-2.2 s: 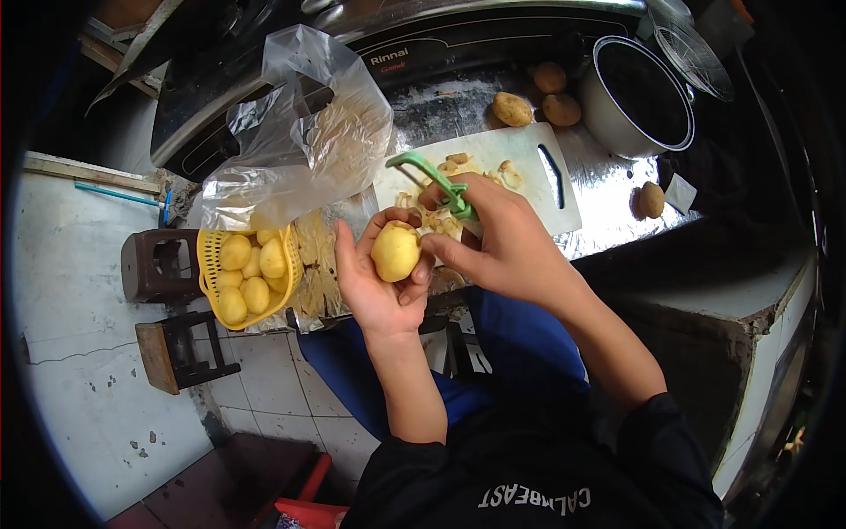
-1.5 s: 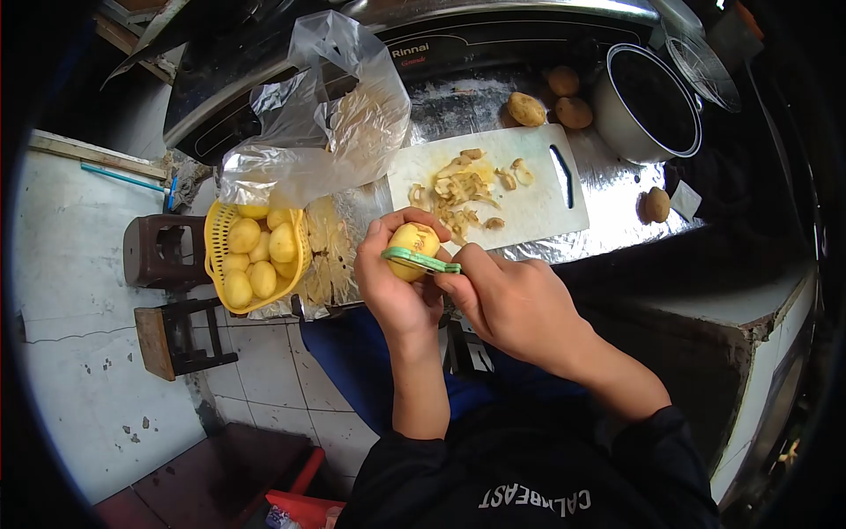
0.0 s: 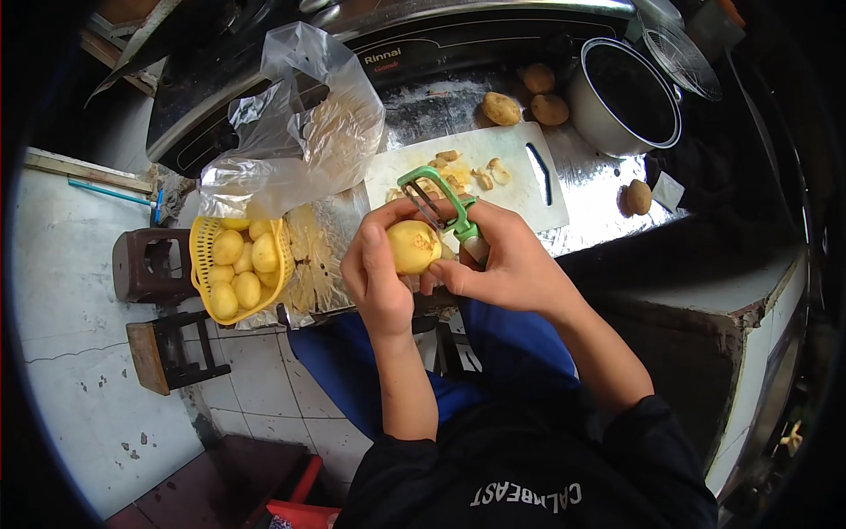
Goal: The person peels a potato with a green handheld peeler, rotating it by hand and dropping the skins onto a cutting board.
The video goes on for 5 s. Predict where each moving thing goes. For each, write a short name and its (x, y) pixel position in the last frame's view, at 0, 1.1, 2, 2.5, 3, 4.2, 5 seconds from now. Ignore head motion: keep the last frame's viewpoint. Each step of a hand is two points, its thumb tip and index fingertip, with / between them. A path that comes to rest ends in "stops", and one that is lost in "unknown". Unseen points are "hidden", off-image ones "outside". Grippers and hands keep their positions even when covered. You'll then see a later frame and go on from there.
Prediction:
green handheld peeler: (444, 206) (409, 236) (406, 262) (409, 226) (453, 150) (577, 245) (609, 265)
peeled yellow potato: (411, 247) (379, 267) (391, 254) (409, 277) (394, 247) (210, 265) (203, 235)
left hand: (364, 229)/(404, 202) (323, 262)/(362, 224) (342, 227)/(392, 229) (359, 240)/(394, 241) (351, 220)/(392, 231) (186, 237)/(190, 251) (186, 252)/(167, 237)
right hand: (438, 277)/(459, 244) (422, 256)/(455, 258) (420, 277)/(460, 264) (421, 243)/(458, 244) (436, 191)/(462, 196) (561, 269)/(560, 271) (591, 283)/(590, 288)

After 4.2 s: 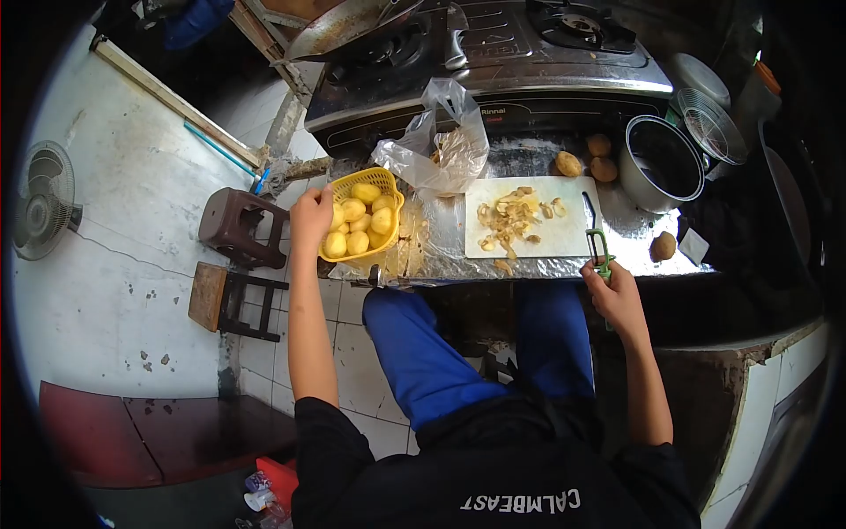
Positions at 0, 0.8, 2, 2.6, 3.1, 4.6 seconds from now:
green handheld peeler: (600, 257) (626, 283) (623, 294) (464, 261) (468, 243) (471, 221)
peeled yellow potato: (334, 216) (335, 194) stops
oval yellow-brown potato: (568, 164) (568, 164) (534, 210) (464, 258) (450, 259) (463, 228)
left hand: (330, 186)/(325, 199) (327, 195)/(309, 184) (526, 191)/(550, 188) (439, 256)/(459, 229) (423, 248)/(445, 224) (438, 217)/(461, 200)
right hand: (586, 271)/(586, 276) (610, 293)/(610, 299) (626, 311)/(626, 321) (478, 285)/(489, 264) (475, 264)/(492, 262) (476, 235)/(493, 229)

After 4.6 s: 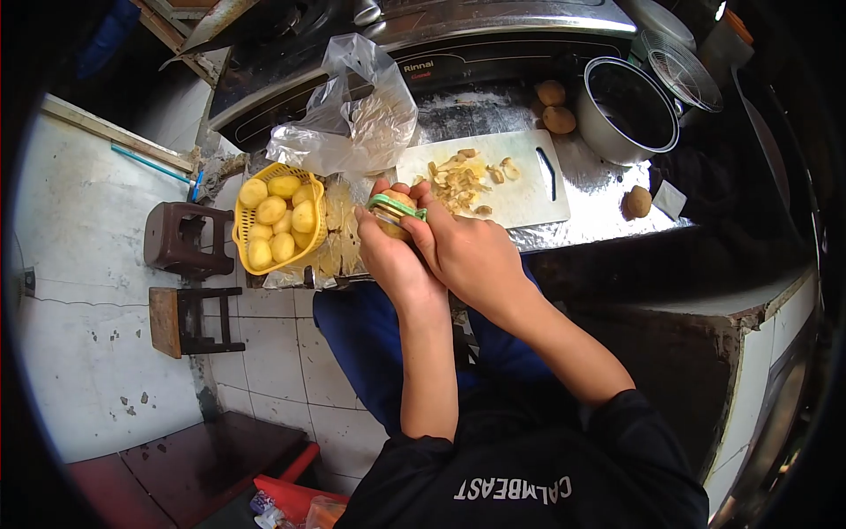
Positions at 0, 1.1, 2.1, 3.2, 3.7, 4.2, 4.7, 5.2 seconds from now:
green handheld peeler: (399, 209) (409, 198) (467, 145) (431, 205) (416, 182) (426, 177) (433, 165) (436, 152)
oval yellow-brown potato: (394, 216) (401, 229) (432, 191) (434, 197) (414, 217) (412, 215) (407, 196) (408, 183)
left hand: (358, 209)/(385, 182) (365, 216)/(393, 189) (407, 174)/(432, 152) (400, 188)/(437, 169) (376, 207)/(416, 181) (369, 210)/(402, 171) (368, 187)/(393, 141) (382, 172)/(394, 122)
right hand: (408, 227)/(431, 213) (419, 218)/(438, 209) (465, 158)/(464, 182) (453, 221)/(480, 228) (433, 211)/(460, 219) (435, 198)/(460, 216) (444, 187)/(459, 208) (445, 172)/(457, 198)

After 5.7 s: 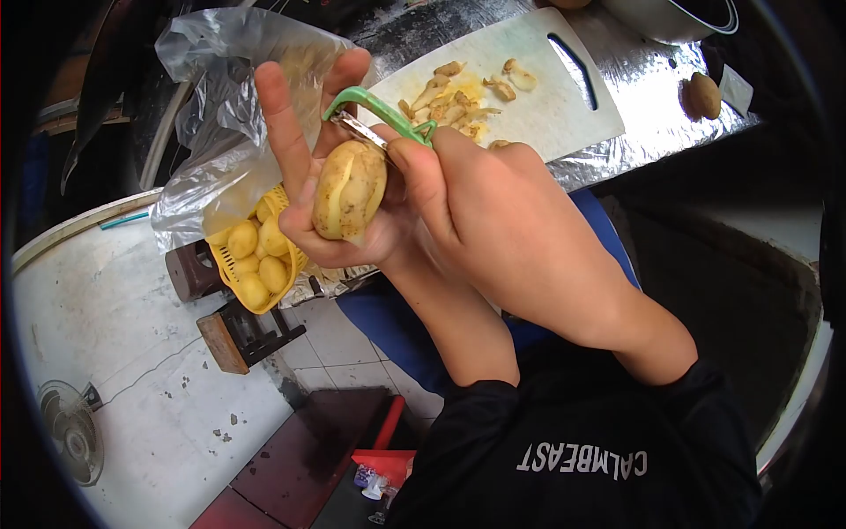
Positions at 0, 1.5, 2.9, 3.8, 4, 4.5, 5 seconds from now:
green handheld peeler: (381, 119) (411, 242) (379, 135) (336, 434) (331, 436) (324, 308) (417, 121)
oval yellow-brown potato: (349, 190) (383, 264) (363, 279) (379, 454) (369, 468) (405, 387) (344, 274)
left hand: (263, 213)/(274, 59) (324, 234)/(385, 204) (305, 275)/(357, 198) (310, 457)/(257, 314) (304, 455)/(252, 357) (334, 390)/(259, 217) (288, 273)/(293, 170)
right hand: (392, 165)/(441, 186) (449, 315)/(477, 254) (394, 185)/(454, 159) (378, 472)/(441, 423) (372, 466)/(432, 416) (350, 369)/(427, 318) (409, 215)/(460, 142)

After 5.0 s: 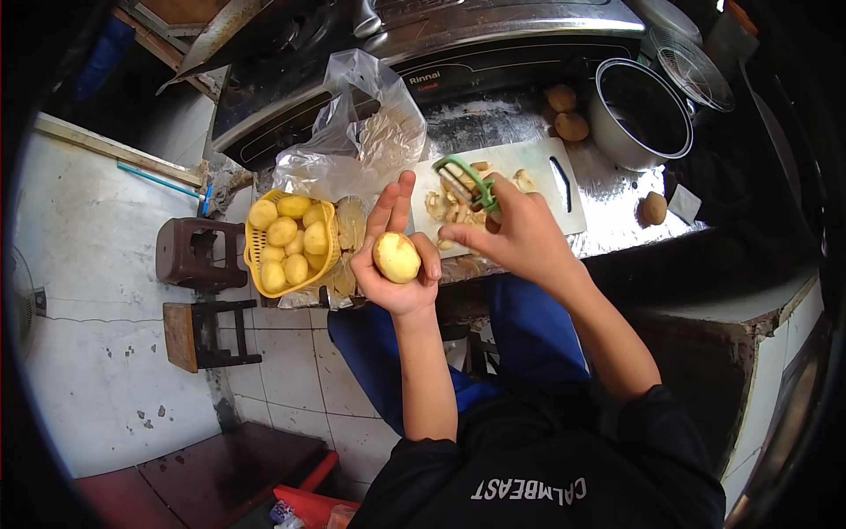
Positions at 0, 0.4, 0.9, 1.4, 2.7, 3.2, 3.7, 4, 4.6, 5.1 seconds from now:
green handheld peeler: (469, 185) (439, 256) (443, 245) (429, 303) (416, 240) (424, 224) (490, 141) (451, 186) (433, 265) (407, 279)
oval yellow-brown potato: (397, 258) (439, 272) (445, 283) (424, 284) (406, 277) (419, 264) (427, 187) (429, 211) (426, 259) (406, 275)
left hand: (359, 245)/(392, 184) (387, 236)/(463, 225) (397, 249)/(450, 233) (381, 269)/(438, 255) (371, 265)/(422, 209) (394, 254)/(363, 170) (406, 166)/(408, 128) (391, 186)/(410, 126) (375, 235)/(444, 207) (356, 282)/(415, 240)
right hand: (451, 232)/(486, 204) (462, 293)/(443, 244) (451, 275)/(463, 249) (451, 319)/(490, 301) (429, 258)/(460, 256) (438, 242)/(463, 247) (472, 160)/(488, 177) (431, 242)/(453, 193) (459, 286)/(490, 269) (433, 303)/(472, 295)

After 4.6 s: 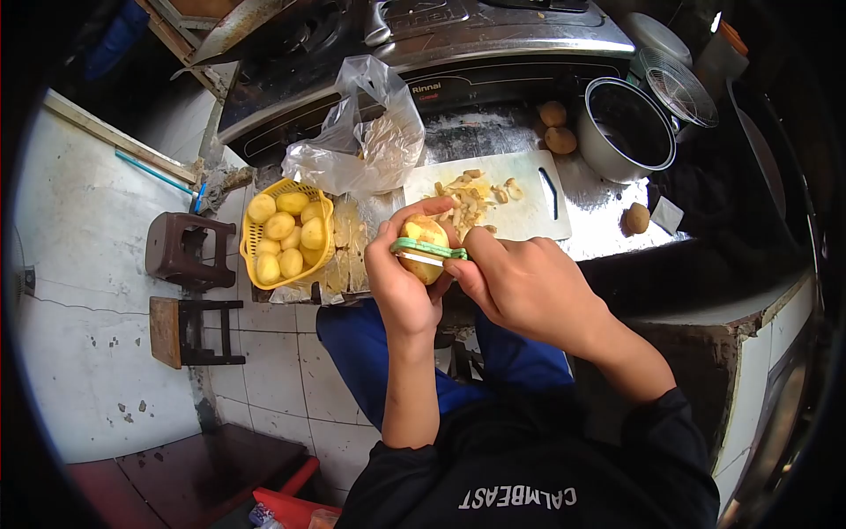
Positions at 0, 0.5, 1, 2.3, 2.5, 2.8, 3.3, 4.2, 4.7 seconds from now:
green handheld peeler: (430, 251) (406, 262) (386, 277) (443, 174) (477, 136) (421, 221) (428, 232) (415, 195) (412, 196)
oval yellow-brown potato: (423, 247) (406, 257) (387, 280) (420, 232) (415, 230) (409, 228) (425, 246) (404, 242) (399, 242)
left hand: (378, 222)/(442, 202) (362, 257)/(415, 228) (335, 287)/(376, 237) (378, 219)/(416, 175) (373, 213)/(417, 174) (360, 203)/(426, 190) (345, 204)/(445, 220) (372, 254)/(396, 202) (339, 231)/(398, 208)
right hand: (454, 270)/(481, 258) (430, 285)/(465, 279) (406, 297)/(441, 295) (429, 205)/(456, 216) (450, 171)/(464, 167) (435, 242)/(463, 233) (438, 247)/(471, 230) (424, 222)/(444, 248) (427, 204)/(438, 239)

